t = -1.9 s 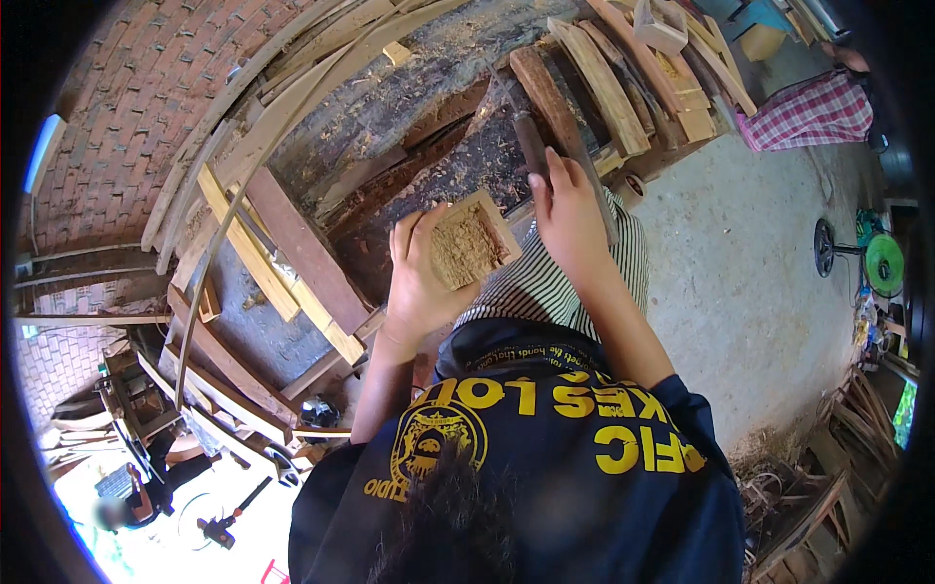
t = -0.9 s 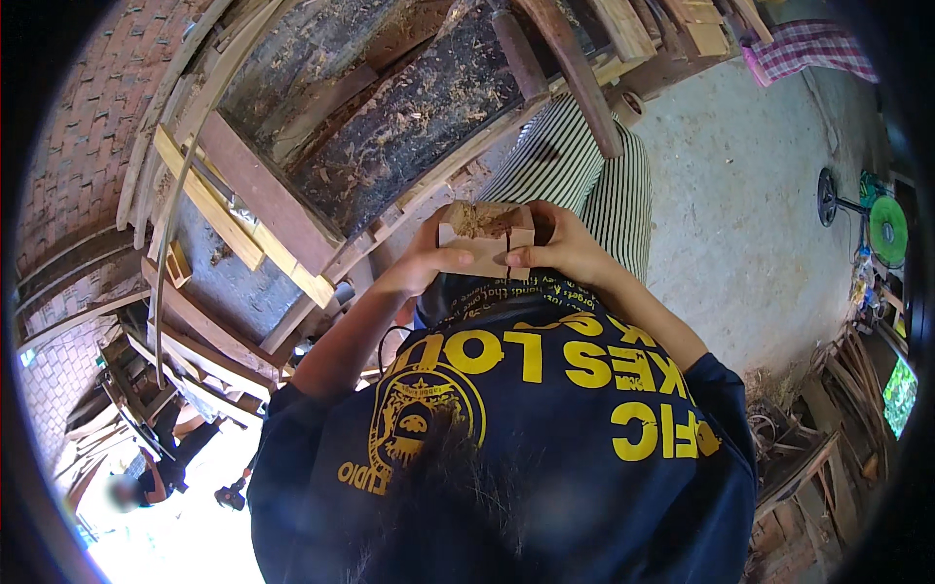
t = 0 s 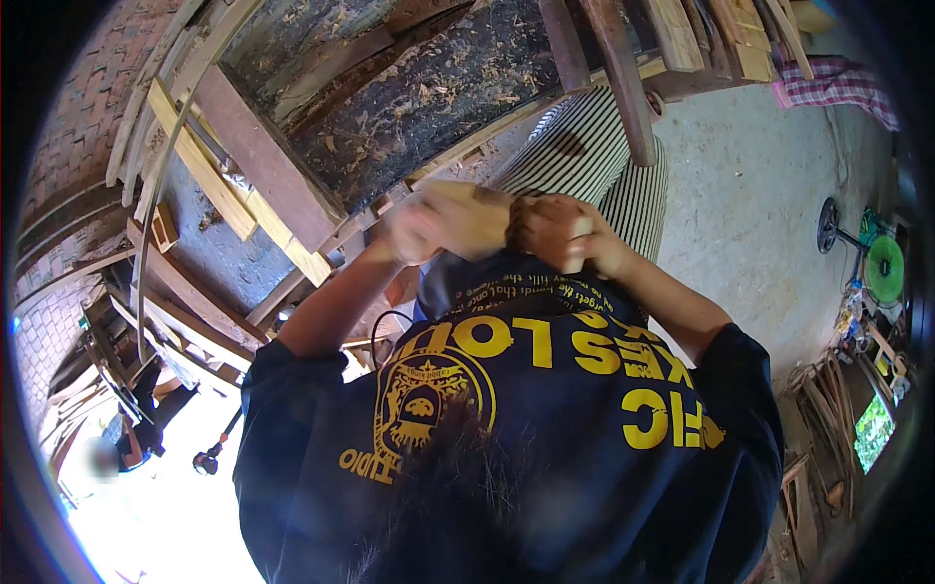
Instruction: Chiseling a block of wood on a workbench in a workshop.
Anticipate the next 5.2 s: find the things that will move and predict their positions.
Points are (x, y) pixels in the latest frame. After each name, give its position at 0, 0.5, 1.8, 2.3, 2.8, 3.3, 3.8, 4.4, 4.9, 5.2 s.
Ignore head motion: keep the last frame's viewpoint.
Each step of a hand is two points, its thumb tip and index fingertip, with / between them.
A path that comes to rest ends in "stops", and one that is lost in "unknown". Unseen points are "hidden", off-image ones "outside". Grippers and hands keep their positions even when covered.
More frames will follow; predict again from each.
large wooden block: (465, 219) (430, 204) (385, 195) (420, 113) (430, 116) (444, 109) (477, 144) (479, 196) (480, 185) (477, 169)
small split piece of wood: (546, 228) (624, 216) (596, 210) (636, 156) (705, 80) (686, 19) stops
left hand: (447, 237)/(486, 191) (402, 174)/(490, 162) (286, 238)/(420, 109) (442, 154)/(373, 85) (449, 151)/(382, 85) (453, 146)/(410, 69) (487, 195)/(430, 83) (473, 245)/(458, 119) (472, 243)/(467, 117) (477, 220)/(464, 113)
right hand: (550, 259)/(534, 209) (690, 193)/(571, 173) (689, 169)/(544, 138) (718, 163)/(631, 101) (720, 85)/(729, 71) (668, 35)/(708, 32) (542, 125)/(537, 61) (526, 174)/(518, 127) (519, 181)/(518, 134) (514, 166)/(520, 147)

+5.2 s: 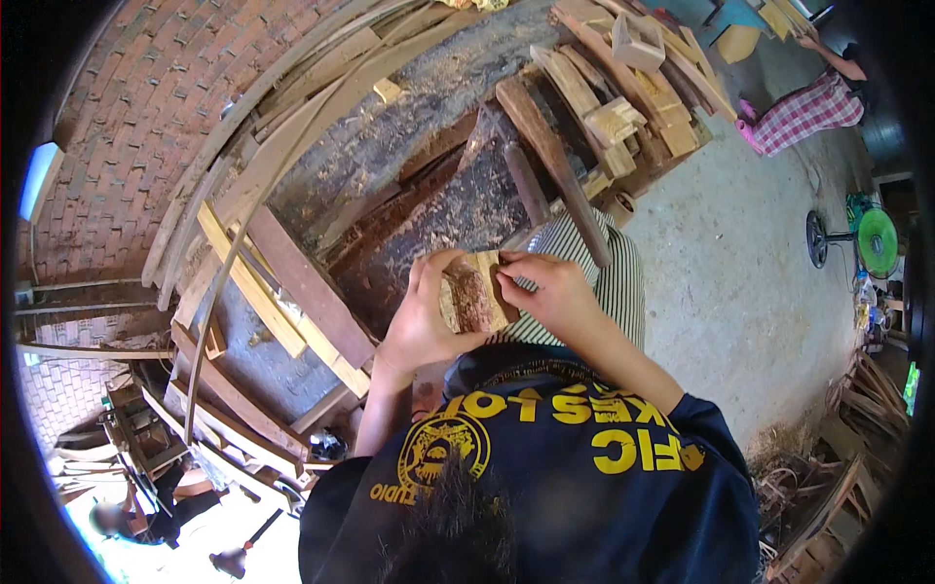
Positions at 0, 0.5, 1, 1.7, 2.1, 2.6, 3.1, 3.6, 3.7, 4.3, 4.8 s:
large wooden block: (476, 292) (472, 269) (468, 218) (468, 217) (469, 215) (470, 216) (470, 216) (499, 222) (501, 221) (496, 208) (508, 202)
chisel with dark wooden handle: (513, 146) (513, 146) (513, 146) (509, 145) (517, 166) (566, 231) (561, 247) (559, 224) (553, 212) (443, 127) (496, 104)
left hand: (482, 330)/(462, 253) (481, 293)/(466, 235) (477, 243)/(448, 185) (492, 250)/(434, 195) (489, 245)/(464, 207) (496, 249)/(425, 202) (495, 246)/(429, 203) (525, 248)/(474, 202) (526, 247)/(476, 199) (491, 210)/(470, 202) (515, 221)/(485, 199)
right hand: (502, 285)/(504, 271) (497, 254)/(501, 245) (529, 210)/(531, 191) (536, 214)/(530, 177) (542, 229)/(543, 197) (648, 260)/(635, 257) (647, 284)/(639, 279) (657, 233)/(660, 232) (649, 219)/(657, 214) outside/(472, 8) (633, 5)/outside

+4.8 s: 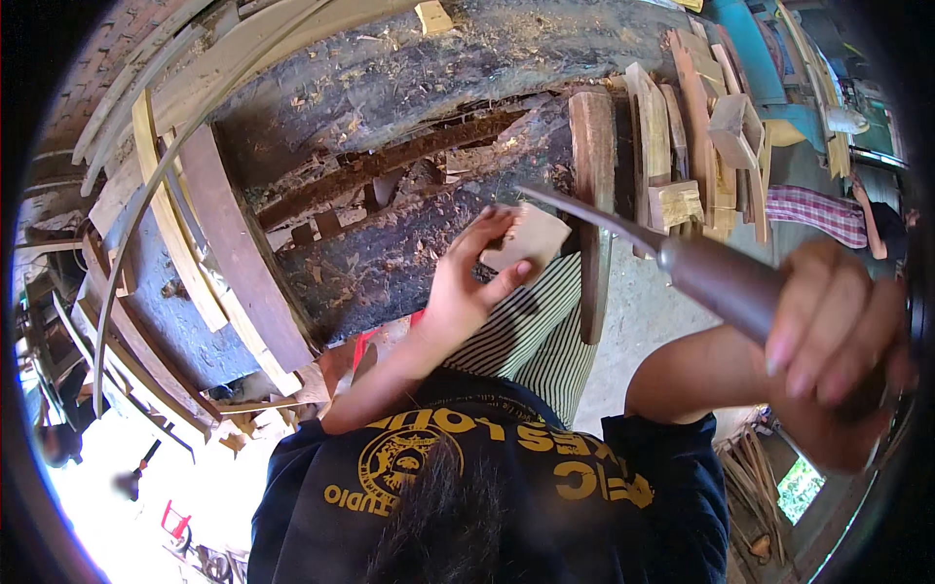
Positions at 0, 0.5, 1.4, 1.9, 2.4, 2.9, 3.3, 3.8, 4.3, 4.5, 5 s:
large wooden block: (526, 241) (533, 245) (506, 215) (509, 212) (509, 213) (510, 215) (511, 212) (525, 227) stops
chisel with dark wooden handle: (665, 251) (676, 316) (590, 343) (570, 352) (558, 367) (553, 365) (553, 358) (564, 362) (571, 370) stops
left hand: (526, 271)/(497, 220) (526, 282)/(532, 246) (503, 253)/(479, 175) (503, 248)/(478, 165) (495, 246)/(481, 165) (503, 250)/(483, 170) (502, 252)/(488, 175) (513, 263)/(500, 183) (517, 263)/(493, 174) (511, 265)/(472, 196) (554, 338)/(570, 318)
right hand: (865, 442)/(880, 383) (804, 498)/(825, 441) (628, 421)/(617, 381) (569, 392)/(584, 354) (565, 407)/(568, 375) (562, 403)/(564, 373) (560, 389)/(560, 364) (569, 402)/(573, 371) (578, 408)/(582, 378) stops

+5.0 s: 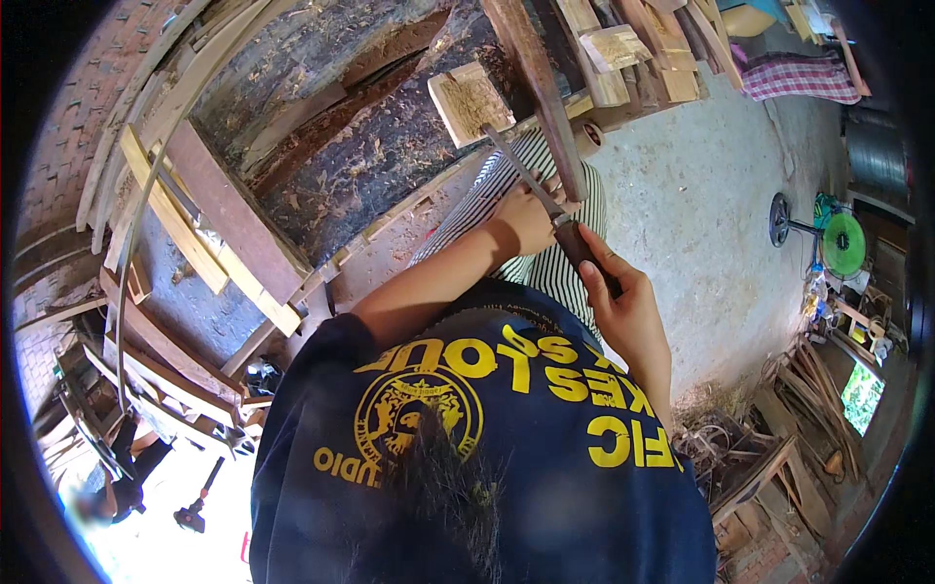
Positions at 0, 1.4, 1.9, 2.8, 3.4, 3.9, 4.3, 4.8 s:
chisel with dark wooden handle: (561, 220) (556, 221) (564, 223) (554, 225) (536, 209) (545, 214) (531, 181) (518, 172)
left hand: (556, 229)/(567, 206) (447, 238)/(444, 213) (395, 176)/(397, 135) (438, 142)/(396, 76) (468, 143)/(423, 78) (462, 133)/(419, 74) (469, 138)/(414, 65) (471, 133)/(427, 66)
right hand: (583, 269)/(581, 239) (577, 266)/(576, 230) (584, 268)/(583, 235) (575, 274)/(574, 241) (562, 254)/(558, 221) (566, 253)/(563, 218) (562, 230)/(557, 198) (542, 221)/(540, 190)

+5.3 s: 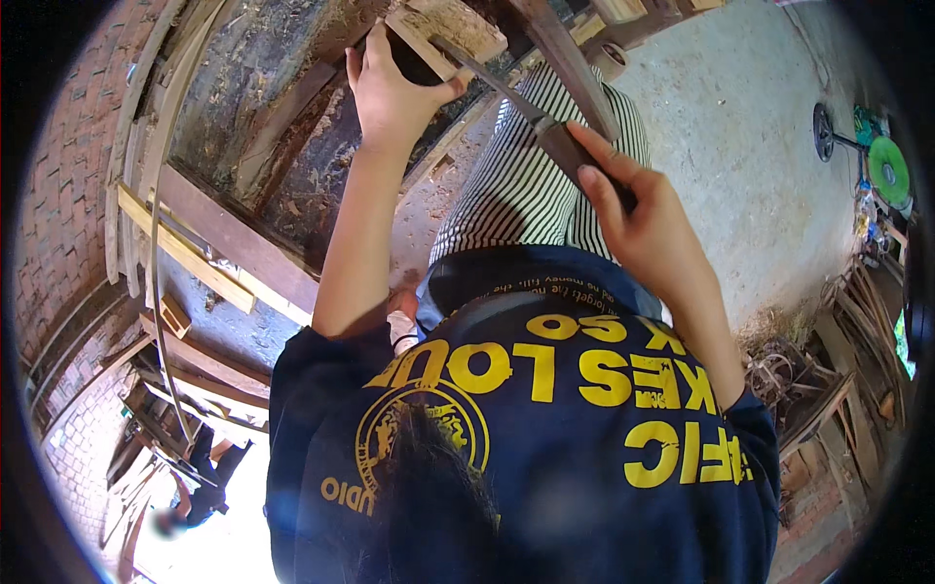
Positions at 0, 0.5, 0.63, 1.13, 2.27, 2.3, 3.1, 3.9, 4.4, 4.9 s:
large wooden block: (444, 38) (442, 36) (445, 34) (441, 39) (394, 64) (396, 62) (395, 62) (390, 65) (381, 66) (390, 64)
chisel with dark wooden handle: (544, 124) (577, 131) (582, 132) (619, 138) (550, 47) (531, 62) (542, 51) (526, 56) (509, 65) (498, 56)
left hand: (465, 84)/(380, 23) (461, 76)/(383, 20) (465, 75)/(385, 19) (465, 76)/(381, 25) (378, 35)/(377, 12) (379, 34)/(378, 13) (374, 34)/(380, 16) (365, 36)/(376, 17) (359, 40)/(371, 21) (371, 37)/(386, 17)
right hand: (581, 175)/(572, 139) (613, 189)/(604, 147) (624, 190)/(614, 147) (649, 208)/(641, 168) outside outside outside outside outside outside

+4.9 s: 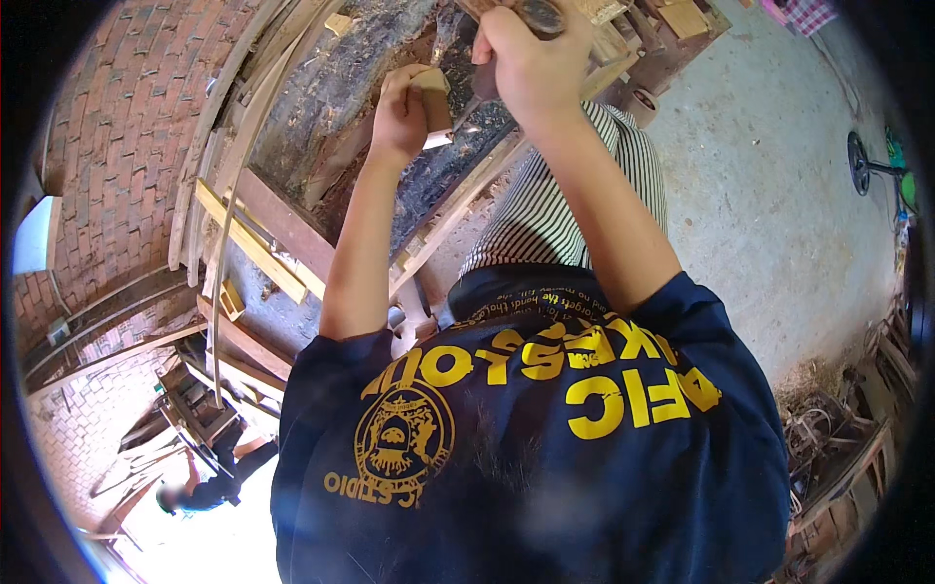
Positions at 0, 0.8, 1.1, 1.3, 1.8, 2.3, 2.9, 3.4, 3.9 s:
large wooden block: (431, 107) (431, 105) (415, 113) (398, 131) (418, 130) (420, 126) stops
chisel with dark wooden handle: (479, 96) (476, 96) (526, 124) (551, 140) (573, 176) (561, 192) (544, 201) (555, 211) (550, 193)
left hand: (415, 84)/(427, 68) (412, 87)/(425, 71) (386, 100)/(395, 84) (366, 132)/(369, 116) (410, 127)/(392, 108) (461, 139)/(444, 130) (463, 139)/(435, 107) (464, 141)/(443, 127) (463, 150)/(441, 126)
right hand: (486, 7)/(500, 17) (472, 18)/(483, 27) (605, 88)/(612, 91) (645, 129)/(642, 124) (653, 207)/(646, 201) (626, 227)/(626, 231) (590, 248)/(600, 227) (575, 250)/(594, 241) (572, 239)/(591, 228)

